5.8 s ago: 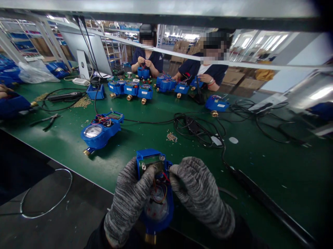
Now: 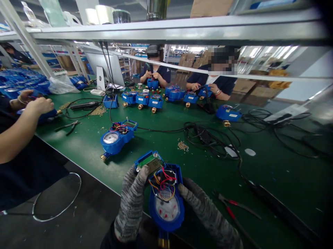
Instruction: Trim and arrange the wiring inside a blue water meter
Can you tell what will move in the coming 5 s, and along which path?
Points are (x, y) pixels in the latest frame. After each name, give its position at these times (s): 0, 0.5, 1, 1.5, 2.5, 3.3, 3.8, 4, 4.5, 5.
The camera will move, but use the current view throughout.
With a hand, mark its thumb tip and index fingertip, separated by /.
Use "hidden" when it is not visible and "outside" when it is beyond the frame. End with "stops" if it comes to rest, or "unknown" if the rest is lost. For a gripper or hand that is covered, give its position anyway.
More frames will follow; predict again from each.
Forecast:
LCD circuit board in blue holder: (149, 164) (161, 162) (162, 164) (163, 165) (166, 166) (162, 166) (159, 166) (158, 167) (156, 167) (156, 169)
left hand: (146, 169)/(145, 164) (168, 169)/(164, 155) (169, 169)/(167, 160) (168, 168)/(166, 158) (169, 167)/(168, 160) (166, 168)/(163, 158) (159, 165)/(164, 165) (156, 163)/(162, 164) (149, 166)/(157, 162) (156, 165)/(162, 164)

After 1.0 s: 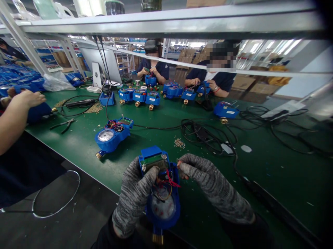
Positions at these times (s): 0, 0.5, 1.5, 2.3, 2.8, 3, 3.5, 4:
LCD circuit board in blue holder: (153, 161) (155, 163) (158, 164) (155, 164) (151, 164) (150, 164) stops
left hand: (161, 166)/(159, 157) (160, 166)/(158, 156) (161, 165)/(161, 157) (158, 165)/(156, 156) (151, 163)/(156, 163) (148, 160)/(154, 162) (141, 163)/(149, 159) (149, 163)/(155, 161)
right hand: (180, 165)/(177, 167) (178, 167)/(174, 164) (174, 168)/(172, 172) (176, 165)/(172, 170) (170, 168)/(167, 171) (168, 167)/(165, 170) stops

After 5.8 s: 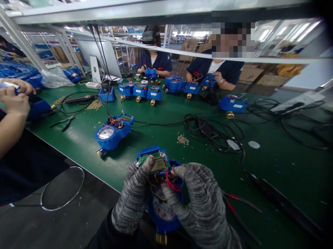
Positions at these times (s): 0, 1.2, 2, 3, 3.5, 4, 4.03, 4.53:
blue water meter body: (163, 205) (165, 201) (166, 203) (170, 202) (170, 208) (171, 208) (171, 208) (166, 204)
right hand: (173, 185)/(177, 173) (178, 166)/(175, 168) (177, 167)/(172, 168) (183, 164)/(179, 156) (180, 183)/(178, 174) (177, 174)/(175, 168) (178, 175)/(175, 168) (186, 173)/(183, 167)

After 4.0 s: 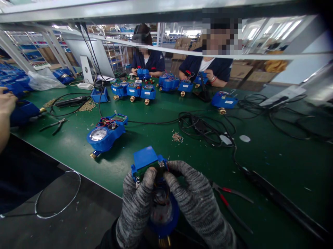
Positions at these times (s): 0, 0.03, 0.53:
left hand: (155, 168)/(154, 165) (156, 168)/(154, 165) (146, 159)/(149, 155)
right hand: (169, 172)/(166, 166) (170, 172)/(167, 165) (177, 169)/(174, 164)

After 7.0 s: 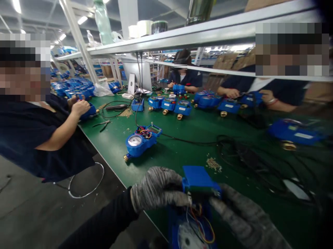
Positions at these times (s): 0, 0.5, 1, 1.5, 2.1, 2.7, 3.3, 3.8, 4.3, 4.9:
blue water meter body: (191, 228) (201, 237) (199, 242) (196, 244) (197, 244) (199, 246) (199, 246) (197, 245) (199, 248) (200, 248)
left hand: (193, 203)/(189, 197) (180, 194)/(181, 194) (176, 186)/(178, 189) (175, 189)/(178, 185) (175, 188)/(170, 180) (191, 199)/(191, 198) (191, 200)/(193, 203) (179, 188)/(182, 184) (183, 199)/(183, 186) (189, 199)/(190, 197)
right hand: (215, 213)/(212, 196) (210, 190)/(200, 179) (208, 189)/(199, 178) (210, 189)/(197, 179) (211, 192)/(201, 181) (209, 190)/(198, 180) (211, 189)/(202, 182) (211, 191)/(200, 183) (210, 190)/(197, 181) (209, 188)/(197, 178)

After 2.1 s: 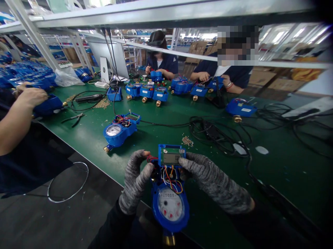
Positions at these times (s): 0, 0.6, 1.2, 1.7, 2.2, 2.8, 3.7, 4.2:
left hand: (152, 164)/(148, 158) (165, 169)/(165, 168) (166, 171)/(168, 172) (156, 163)/(159, 160) (159, 171)/(159, 161) (164, 169)/(164, 168) (163, 167)/(162, 168) (164, 166)/(162, 169)

